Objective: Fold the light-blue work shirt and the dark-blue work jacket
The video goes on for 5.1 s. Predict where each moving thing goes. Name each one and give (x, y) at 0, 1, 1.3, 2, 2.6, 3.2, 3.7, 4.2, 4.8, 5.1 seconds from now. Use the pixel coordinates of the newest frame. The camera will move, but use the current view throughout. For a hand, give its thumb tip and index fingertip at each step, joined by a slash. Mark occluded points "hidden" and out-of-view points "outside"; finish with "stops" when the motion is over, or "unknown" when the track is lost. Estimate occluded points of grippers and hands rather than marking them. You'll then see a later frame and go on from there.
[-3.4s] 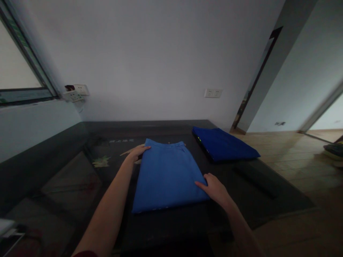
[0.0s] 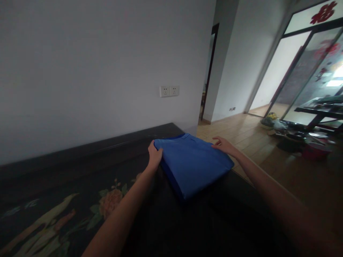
light-blue work shirt: (194, 163) (186, 158) (184, 160) (184, 160) (184, 160) (194, 164) (192, 162) (191, 160) stops
right hand: (211, 147)/(211, 140) (193, 133)/(193, 131) (171, 138)/(170, 133) (166, 144)/(165, 136) (209, 156)/(210, 149) (224, 177)/(211, 170) (218, 178)/(207, 172) (218, 174)/(206, 171) (227, 165)/(216, 161) (229, 166)/(218, 160)

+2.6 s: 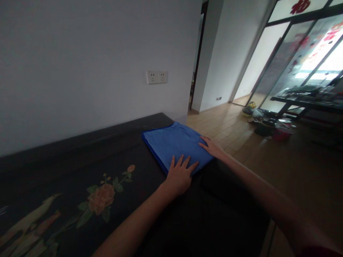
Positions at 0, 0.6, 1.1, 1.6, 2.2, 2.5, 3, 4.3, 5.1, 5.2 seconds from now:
light-blue work shirt: (177, 145) (187, 151) (185, 150) (183, 148) (181, 148) (181, 147) (185, 147) stops
left hand: (192, 176)/(198, 163) (152, 136)/(151, 136) (152, 134)/(149, 137) (150, 128)/(148, 127) (148, 133)/(146, 132) (148, 132)/(143, 130) (190, 166)/(189, 155) (141, 178)/(145, 167) outside/(83, 254) outside/(88, 254)
right hand: (200, 144)/(200, 137) (213, 161)/(202, 156) (208, 162)/(198, 158) (208, 159)/(197, 157) (216, 151)/(206, 148) (218, 151)/(208, 146) (216, 150)/(206, 145) (164, 148)/(161, 144) outside outside

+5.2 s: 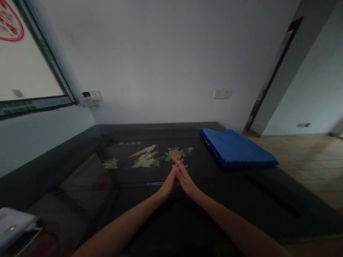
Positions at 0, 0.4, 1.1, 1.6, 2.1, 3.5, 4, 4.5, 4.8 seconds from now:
left hand: (178, 169)/(182, 162) (179, 175)/(188, 169) (180, 172)/(189, 181) stops
right hand: (175, 170)/(172, 159) (170, 188)/(164, 170) (168, 186)/(161, 179) stops

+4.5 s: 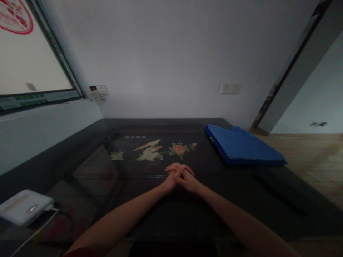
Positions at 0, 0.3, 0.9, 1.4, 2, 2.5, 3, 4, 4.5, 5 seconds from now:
left hand: (185, 167)/(192, 176) (185, 166)/(192, 176) (185, 166)/(192, 176) (185, 166)/(192, 176) (185, 166)/(192, 175) (185, 166)/(192, 175) (185, 166)/(192, 176) (185, 166)/(192, 175) (185, 166)/(192, 175) (184, 163)/(186, 155)
right hand: (172, 177)/(166, 172) (172, 177)/(167, 173) (172, 177)/(166, 173) (172, 177)/(166, 173) (172, 177)/(166, 172) (171, 177)/(166, 173) (172, 177)/(167, 173) (172, 177)/(166, 173) (172, 177)/(167, 172) (172, 175)/(168, 159)

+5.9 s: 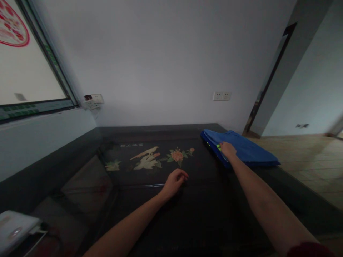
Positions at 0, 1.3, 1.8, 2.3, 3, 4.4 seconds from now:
light-blue work shirt: (240, 148) (174, 189) (180, 175) (192, 181) (190, 186) (178, 192)
right hand: (220, 144)/(221, 146) (184, 188)/(169, 188) (195, 173)/(186, 172) (220, 203)/(212, 195) (194, 163)/(191, 160) (237, 169)/(236, 171)

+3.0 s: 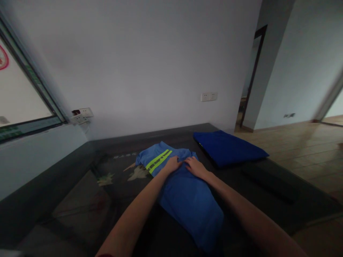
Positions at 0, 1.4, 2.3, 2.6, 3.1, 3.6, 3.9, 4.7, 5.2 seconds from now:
light-blue work shirt: (183, 189) (165, 198) (171, 200) (171, 199) (172, 201) (171, 204) (172, 204) (171, 209) (172, 214)
left hand: (182, 162)/(181, 160) (102, 208)/(96, 211) (160, 172)/(158, 172) (156, 160)/(154, 164) (160, 157)/(160, 154) (164, 159)/(165, 164) (168, 164)/(168, 165) (163, 171)/(165, 172) (164, 171)/(164, 169)
right hand: (187, 165)/(183, 162) (227, 166)/(227, 168) (173, 168)/(176, 167) (175, 156)/(178, 159) (176, 159)/(179, 161) (176, 168)/(176, 168) (180, 173)/(181, 174) (170, 173)/(170, 172) (169, 172)/(171, 173)

